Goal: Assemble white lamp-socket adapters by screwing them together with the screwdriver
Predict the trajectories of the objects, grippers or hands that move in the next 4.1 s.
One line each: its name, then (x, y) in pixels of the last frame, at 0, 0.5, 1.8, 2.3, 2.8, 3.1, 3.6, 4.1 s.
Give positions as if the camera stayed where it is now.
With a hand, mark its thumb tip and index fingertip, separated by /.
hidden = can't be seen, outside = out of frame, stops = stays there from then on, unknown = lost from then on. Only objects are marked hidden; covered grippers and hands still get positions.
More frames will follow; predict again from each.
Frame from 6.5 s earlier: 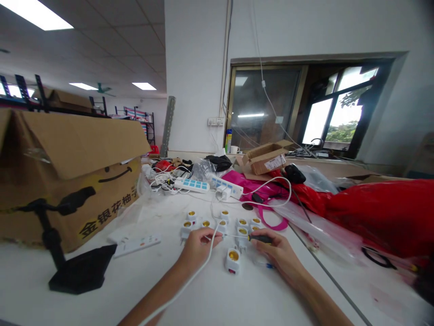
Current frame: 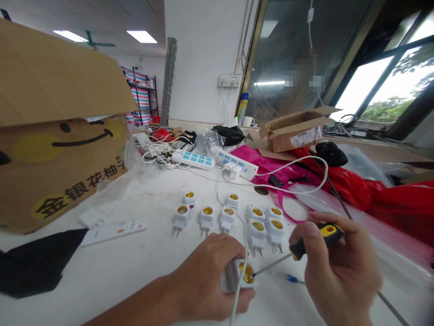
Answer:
black and yellow screwdriver: (297, 250) (296, 262) (288, 264) (286, 262) (275, 255) (264, 250) (259, 256) (268, 263)
left hand: (249, 299)/(249, 263) (250, 300)/(249, 271) (250, 301)/(251, 272) (251, 303)/(252, 274) (250, 302)/(255, 277) (250, 306)/(252, 286) (249, 310)/(256, 286) (248, 307)/(257, 268)
right hand: (302, 222)/(311, 219) (291, 244)/(310, 232) (278, 251)/(290, 236) (279, 247)/(289, 234) (268, 244)/(273, 226) (267, 249)/(254, 215) (258, 255)/(241, 223) (272, 263)/(248, 228)

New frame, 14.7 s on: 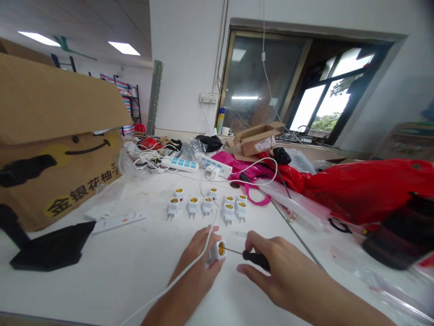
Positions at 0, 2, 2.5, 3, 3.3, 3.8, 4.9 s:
black and yellow screwdriver: (247, 255) (230, 209) (227, 210) (226, 214) (228, 214) (233, 215) (201, 231)
white lamp-socket adapter: (217, 251) (222, 234) (222, 234) (222, 234) (222, 234) (223, 240) (220, 238)
right hand: (243, 261)/(247, 257) (226, 211)/(226, 199) (225, 212)/(223, 193) (223, 217)/(221, 197) (228, 215)/(223, 195) (228, 221)/(232, 200) (215, 234)/(210, 221)

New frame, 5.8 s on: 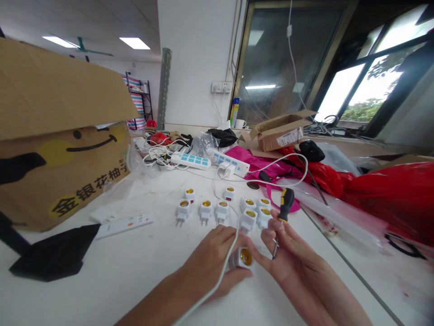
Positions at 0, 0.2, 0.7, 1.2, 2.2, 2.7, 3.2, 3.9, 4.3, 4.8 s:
black and yellow screwdriver: (283, 216) (286, 223) (277, 224) (256, 226) (254, 226) (255, 229) (252, 231) (261, 237) (257, 241) (257, 235)
white lamp-socket adapter: (243, 258) (244, 260) (243, 262) (243, 261) (242, 261) (242, 262) (243, 267) (246, 270) stops
left hand: (251, 281)/(251, 249) (254, 282)/(250, 240) (257, 289)/(250, 254) (258, 290)/(251, 231) (257, 286)/(252, 237) (257, 285)/(253, 249) (251, 281)/(253, 257) (250, 281)/(252, 252) (251, 285)/(250, 266) (252, 284)/(252, 263)
right hand: (281, 226)/(277, 217) (278, 230)/(276, 219) (286, 210)/(266, 213) (254, 222)/(246, 223) (251, 225)/(244, 224) (250, 234)/(252, 209) (252, 236)/(249, 217) (260, 237)/(248, 212) (253, 242)/(245, 224) (247, 238)/(244, 220)

